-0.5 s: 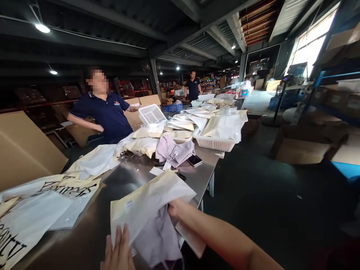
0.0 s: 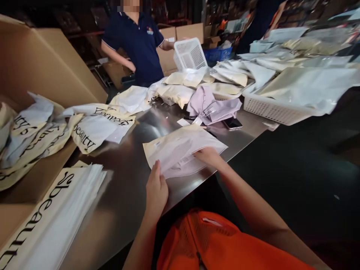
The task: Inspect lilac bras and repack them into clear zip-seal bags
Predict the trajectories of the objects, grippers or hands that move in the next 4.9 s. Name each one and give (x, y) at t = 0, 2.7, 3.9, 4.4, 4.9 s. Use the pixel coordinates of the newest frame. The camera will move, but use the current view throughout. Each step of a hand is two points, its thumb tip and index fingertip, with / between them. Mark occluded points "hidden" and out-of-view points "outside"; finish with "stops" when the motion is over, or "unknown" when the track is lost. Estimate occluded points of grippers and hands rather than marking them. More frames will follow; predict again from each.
clear and cream zip-seal bag: (183, 149) (306, 85) stops
clear and cream zip-seal bag: (100, 127) (100, 127) (100, 127) (95, 130) (88, 135)

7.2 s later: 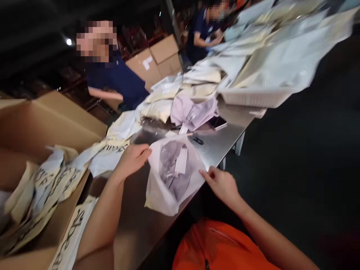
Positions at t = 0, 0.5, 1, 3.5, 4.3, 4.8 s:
clear and cream zip-seal bag: (173, 174) (167, 182) (148, 181) (162, 182) (158, 173) (161, 179)
lilac bra: (174, 169) (164, 174) (154, 179) (163, 179) (154, 189) (165, 165)
left hand: (148, 151)/(144, 162) (187, 181)/(187, 187) (129, 166)/(134, 169) unknown
right hand: (200, 173)/(209, 183) (182, 172)/(177, 171) (157, 167)/(164, 152) (184, 187)/(177, 179) (160, 180)/(148, 182) unknown

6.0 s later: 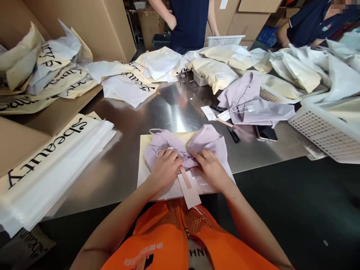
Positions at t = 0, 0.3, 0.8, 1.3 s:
lilac bra: (187, 149) (190, 154) (197, 155) (191, 157)
left hand: (182, 164)/(183, 160) (159, 154)/(163, 159) (188, 164)/(189, 162) (92, 145)/(96, 154)
right hand: (193, 164)/(189, 152) (214, 155)/(213, 162) unknown

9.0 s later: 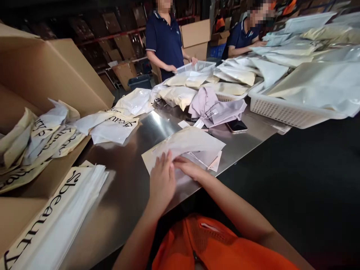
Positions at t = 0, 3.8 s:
left hand: (172, 164)/(172, 151) (134, 171)/(134, 177)
right hand: (170, 167)/(168, 162) (194, 167)/(190, 162)

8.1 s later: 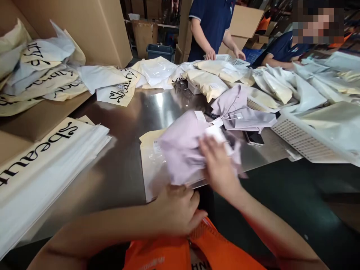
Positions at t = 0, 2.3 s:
clear and cream zip-seal bag: (156, 161) (173, 156)
left hand: (202, 204)/(194, 191) (151, 169)/(161, 161)

